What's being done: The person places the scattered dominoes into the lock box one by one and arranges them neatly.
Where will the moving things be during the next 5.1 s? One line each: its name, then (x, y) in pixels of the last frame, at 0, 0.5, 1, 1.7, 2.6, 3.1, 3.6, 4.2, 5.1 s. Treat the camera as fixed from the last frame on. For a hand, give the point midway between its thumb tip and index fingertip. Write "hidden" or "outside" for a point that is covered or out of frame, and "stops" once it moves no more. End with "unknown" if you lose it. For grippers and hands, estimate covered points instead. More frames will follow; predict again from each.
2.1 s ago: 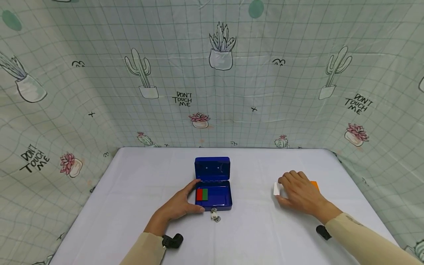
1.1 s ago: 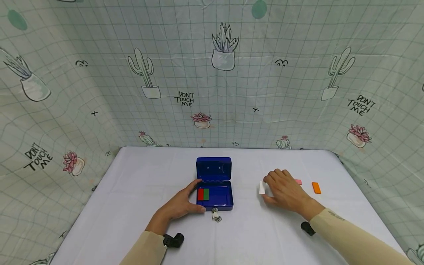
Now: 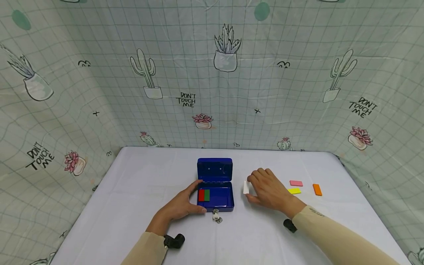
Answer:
white domino: (246, 188) (232, 187) (217, 189) (213, 193) stops
right hand: (248, 186) (235, 186) (220, 188) (217, 192) (216, 195) (216, 195) (216, 194) (220, 189) (245, 183)

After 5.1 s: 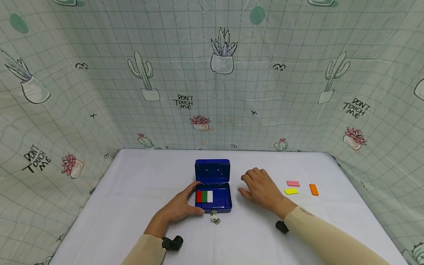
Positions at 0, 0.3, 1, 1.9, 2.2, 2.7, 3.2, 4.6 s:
right hand: (242, 183) (255, 184) (285, 188) (291, 195) (295, 193) (297, 195) (295, 194) (286, 189)

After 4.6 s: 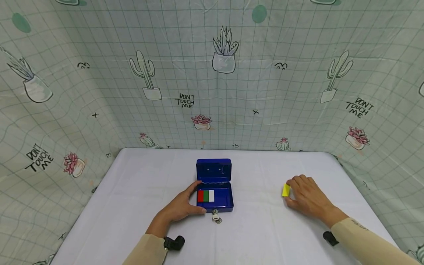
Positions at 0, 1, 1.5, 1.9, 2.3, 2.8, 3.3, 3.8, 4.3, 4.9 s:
yellow domino: (286, 191) (274, 191) (267, 190) (262, 190) (257, 189) (249, 188) (235, 189) (224, 190) (218, 191) (216, 193)
right hand: (288, 189) (276, 190) (270, 189) (264, 189) (258, 189) (251, 188) (237, 188) (226, 190) (220, 190) (219, 192)

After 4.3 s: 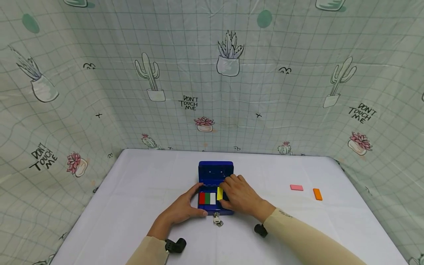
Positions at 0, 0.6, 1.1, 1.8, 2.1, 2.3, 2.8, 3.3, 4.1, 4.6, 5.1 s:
right hand: (222, 193) (221, 195) (221, 196) (221, 197) (221, 197) (221, 198) (220, 196) (221, 192) (250, 183) (273, 182) (289, 183)

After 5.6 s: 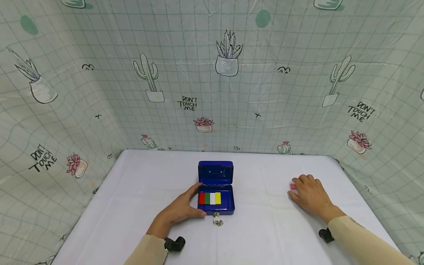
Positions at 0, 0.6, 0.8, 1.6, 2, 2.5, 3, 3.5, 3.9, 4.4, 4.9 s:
pink domino: (293, 186) (291, 189) (293, 189) (298, 191) (299, 191) (297, 188) (294, 188) (288, 189) (285, 189) (280, 190) (277, 190)
right hand: (292, 185) (291, 188) (294, 189) (300, 191) (300, 192) (299, 188) (296, 188) (290, 189) (287, 189) (283, 189) (279, 188)

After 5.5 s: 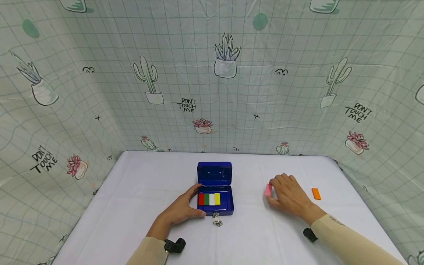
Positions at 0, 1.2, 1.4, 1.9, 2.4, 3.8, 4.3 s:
pink domino: (268, 190) (245, 190) (241, 190) (232, 190) (226, 194) (223, 197) (222, 198)
right hand: (271, 189) (247, 189) (243, 188) (235, 190) (228, 192) (225, 197) (225, 198)

